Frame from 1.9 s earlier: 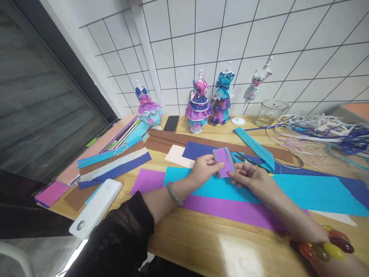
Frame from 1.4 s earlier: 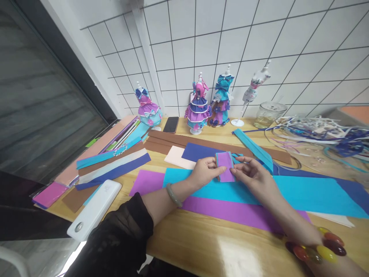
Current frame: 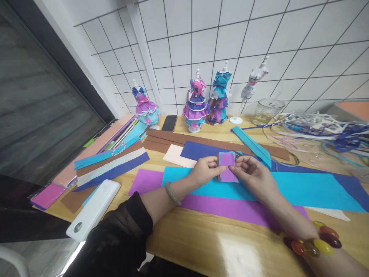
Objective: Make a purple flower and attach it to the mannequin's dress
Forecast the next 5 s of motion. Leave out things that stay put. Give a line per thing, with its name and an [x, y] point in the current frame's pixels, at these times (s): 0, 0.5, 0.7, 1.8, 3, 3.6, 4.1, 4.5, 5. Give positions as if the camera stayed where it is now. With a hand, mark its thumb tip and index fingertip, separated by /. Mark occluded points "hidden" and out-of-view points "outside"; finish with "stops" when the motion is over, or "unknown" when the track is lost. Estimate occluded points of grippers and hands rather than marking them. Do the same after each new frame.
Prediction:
stack of small paper squares with purple top: [228, 166] [227, 164] [226, 164] [227, 163] [223, 160] [224, 158] [226, 155] stops
right hand: [230, 168]/[236, 163] [231, 169]/[235, 162] [231, 169]/[235, 163] [231, 167]/[237, 165] [229, 173]/[227, 172] [229, 172]/[228, 172] [231, 167]/[230, 167] stops

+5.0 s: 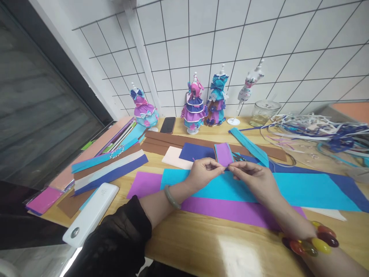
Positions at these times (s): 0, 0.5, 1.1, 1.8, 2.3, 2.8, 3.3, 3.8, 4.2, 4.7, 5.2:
left hand: [226, 169]/[223, 170] [225, 168]/[222, 169] [226, 170]/[224, 166] [225, 170]/[224, 161] [226, 170]/[224, 162] [227, 172]/[225, 162] [225, 170]/[223, 165] [226, 170]/[226, 166] stops

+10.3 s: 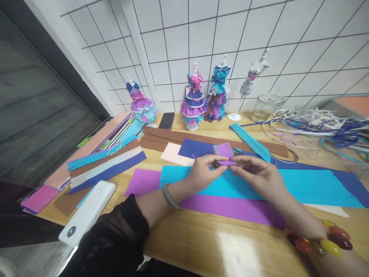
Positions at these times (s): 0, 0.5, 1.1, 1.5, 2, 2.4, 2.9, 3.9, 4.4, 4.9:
stack of small paper squares with purple top: [224, 154] [227, 153] [227, 154] [226, 156] [224, 159] [225, 158] [227, 157] [230, 155] [226, 159] [223, 162]
left hand: [228, 168]/[229, 159] [227, 166]/[228, 161] [227, 166]/[228, 162] [226, 166]/[229, 166] [228, 169]/[229, 163] [227, 168]/[230, 168] [228, 168]/[229, 166] [229, 169]/[227, 162] [226, 163]/[220, 155] [224, 162]/[219, 161]
right hand: [232, 168]/[231, 161] [234, 167]/[230, 161] [235, 167]/[228, 162] [235, 167]/[229, 165] [234, 168]/[229, 167] [231, 169]/[227, 162] [233, 169]/[229, 165] [233, 170]/[232, 166] [230, 173]/[227, 172] [229, 174]/[225, 173]

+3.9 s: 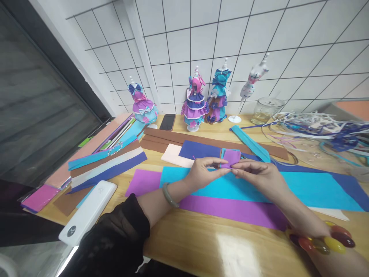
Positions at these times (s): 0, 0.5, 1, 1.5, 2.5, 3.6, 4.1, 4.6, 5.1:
stack of small paper squares with purple top: [231, 157] [227, 161] [223, 163] [223, 163] [224, 163] [229, 157] stops
left hand: [230, 171]/[228, 163] [226, 165]/[220, 157] [225, 163]/[220, 163] [224, 162]/[218, 161] [221, 162]/[215, 157] [232, 175]/[231, 167] [227, 169]/[230, 168] stops
right hand: [233, 171]/[233, 168] [230, 175]/[227, 173] [230, 176]/[225, 175] [229, 176]/[224, 174] [230, 174]/[228, 172] [237, 168]/[235, 167] stops

